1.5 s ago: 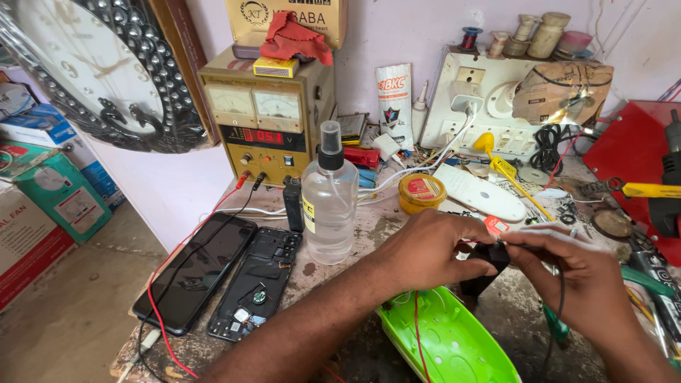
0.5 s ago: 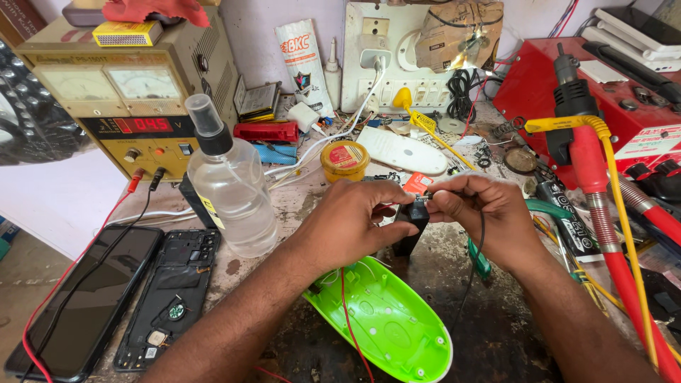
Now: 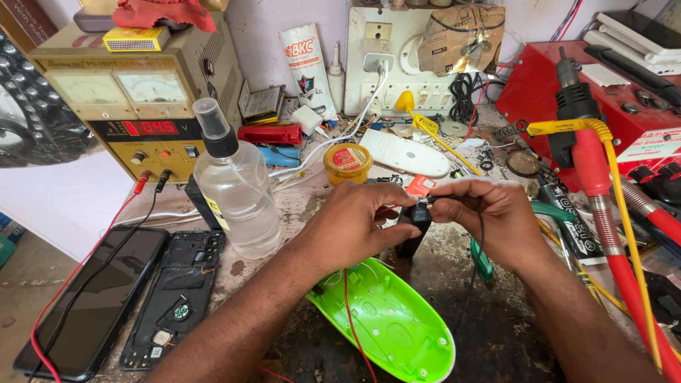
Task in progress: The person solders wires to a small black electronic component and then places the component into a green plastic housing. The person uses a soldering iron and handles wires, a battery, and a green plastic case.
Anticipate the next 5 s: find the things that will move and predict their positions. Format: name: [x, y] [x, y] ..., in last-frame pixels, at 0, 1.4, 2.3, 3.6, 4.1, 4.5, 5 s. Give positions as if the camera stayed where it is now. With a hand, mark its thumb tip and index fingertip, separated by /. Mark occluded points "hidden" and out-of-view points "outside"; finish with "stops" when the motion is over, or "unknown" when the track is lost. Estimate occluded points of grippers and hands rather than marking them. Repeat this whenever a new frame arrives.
black power lead with clip: [482, 236] [484, 243] [476, 241] [475, 251] stops
left hand: [415, 235]/[411, 203] [415, 239]/[411, 202] [394, 214]/[412, 150] [390, 212]/[407, 196] stops
right hand: [441, 206]/[434, 193] [438, 213]/[440, 195] [434, 212]/[439, 197] [429, 216]/[440, 208] [428, 216]/[440, 210] [428, 216]/[441, 212] [429, 214]/[433, 201]

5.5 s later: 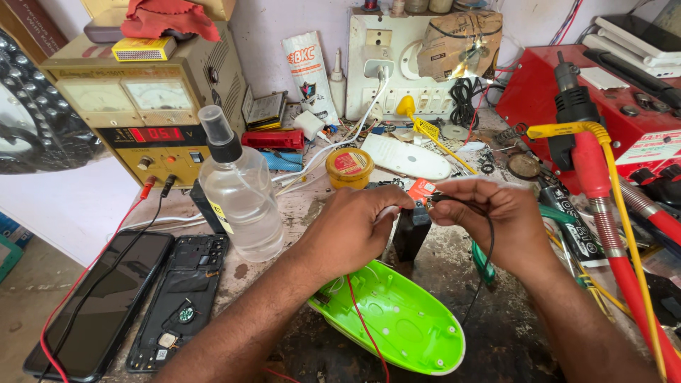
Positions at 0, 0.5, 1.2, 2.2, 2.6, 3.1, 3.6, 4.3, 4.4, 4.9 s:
black power lead with clip: [492, 239] [480, 237] [477, 235] [478, 234] [474, 232] [476, 232] [468, 233] [471, 232] [471, 233] [473, 228]
left hand: [391, 215]/[409, 204] [393, 214]/[408, 204] [398, 214]/[415, 203] [418, 235]/[412, 207] stops
right hand: [443, 209]/[438, 190] [442, 207]/[438, 197] [439, 209]/[440, 196] [439, 206]/[435, 194] [440, 203]/[436, 192] [441, 202]/[433, 191] [441, 204]/[429, 192] [438, 208]/[428, 189] [441, 208]/[429, 188] [465, 210]/[434, 168]

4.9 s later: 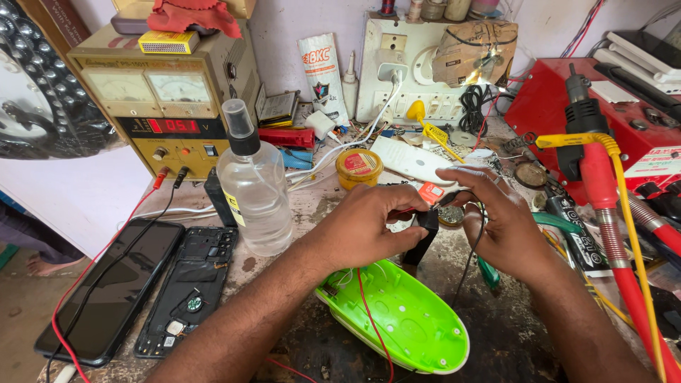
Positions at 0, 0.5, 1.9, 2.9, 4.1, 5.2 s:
right hand: [471, 215]/[442, 173] [475, 213]/[450, 166] [482, 190]/[472, 169] [464, 205]/[459, 179] [429, 248]/[436, 179] [423, 246]/[435, 169]

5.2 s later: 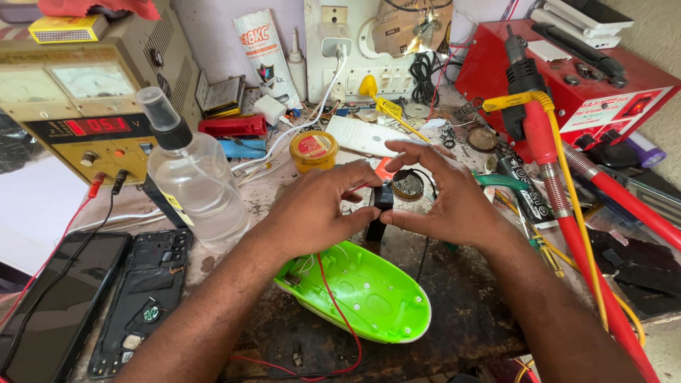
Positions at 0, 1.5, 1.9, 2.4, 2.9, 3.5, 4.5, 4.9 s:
small black battery: [380, 209] [379, 209] [379, 208] [382, 210] [388, 208] [394, 205] [390, 207] [386, 208]
red power lead: [331, 294] [331, 294] [330, 294] [336, 293] [350, 286] [355, 280] [353, 279] [347, 283]
left hand: [374, 213]/[376, 185] [372, 215]/[375, 184] [374, 214]/[377, 183] [377, 214]/[381, 182] [385, 214]/[392, 177] [388, 215]/[391, 178] [384, 218]/[392, 177] [366, 196]/[382, 181]
right hand: [387, 222]/[390, 144] [388, 223]/[390, 145] [386, 223]/[388, 143] [391, 221]/[394, 146] [402, 217]/[404, 142] [406, 214]/[407, 141] [403, 216]/[404, 146] [393, 221]/[394, 146]

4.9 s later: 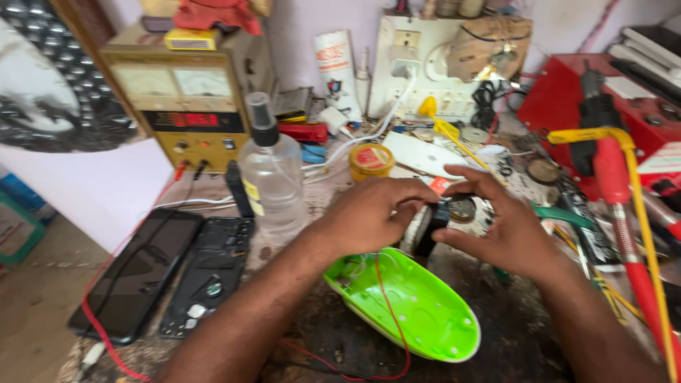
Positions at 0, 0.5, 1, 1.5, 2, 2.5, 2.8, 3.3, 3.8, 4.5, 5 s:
red power lead: [385, 295] [380, 301] [374, 297] [370, 294] stops
black power lead with clip: [487, 209] [485, 243] [486, 237] [485, 234] [485, 234] [485, 235] [483, 234] [482, 235] [481, 237] [479, 266] [479, 269]
left hand: [415, 212]/[432, 200] [416, 228]/[429, 201] [430, 237]/[427, 204] [429, 236]/[425, 204] [430, 234]/[425, 204] [428, 232]/[425, 201] [429, 231]/[427, 197] [430, 232]/[426, 199] [431, 232]/[428, 197] [413, 203]/[425, 190] [414, 204]/[416, 180]
right hand: [439, 241]/[449, 167] [466, 194]/[459, 171] [470, 192]/[458, 175] [484, 180]/[470, 171] [488, 174]/[476, 167] [475, 180]/[459, 172] [467, 184]/[451, 175] [468, 182]/[452, 173] [466, 186]/[452, 174] [436, 233]/[433, 193] [435, 234]/[436, 194]

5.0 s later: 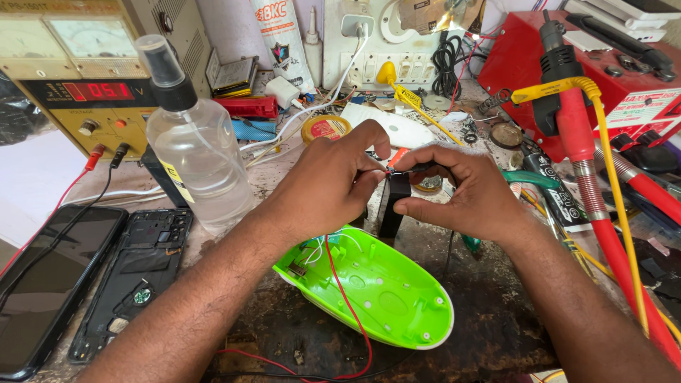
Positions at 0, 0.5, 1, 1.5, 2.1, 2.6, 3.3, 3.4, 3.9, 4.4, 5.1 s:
red power lead: [336, 279] [341, 279] [339, 279] [338, 268] [333, 270] [334, 270] [330, 267] stops
left hand: [377, 179]/[378, 152] [376, 176]/[379, 151] [376, 181]/[376, 155] [385, 173]/[389, 173] [380, 170]/[385, 170] [380, 172]/[384, 171] [377, 174]/[380, 168] [377, 174]/[381, 168] [373, 175]/[381, 169] [373, 174]/[379, 169] [371, 172]/[374, 168]
right hand: [403, 210]/[401, 167] [403, 210]/[401, 169] [402, 212]/[402, 171] [398, 210]/[398, 172] [395, 210]/[395, 172] [393, 211]/[395, 172] [390, 213]/[394, 169] [391, 213]/[393, 166] [389, 215]/[405, 149] [390, 211]/[398, 157] [389, 211]/[388, 172]

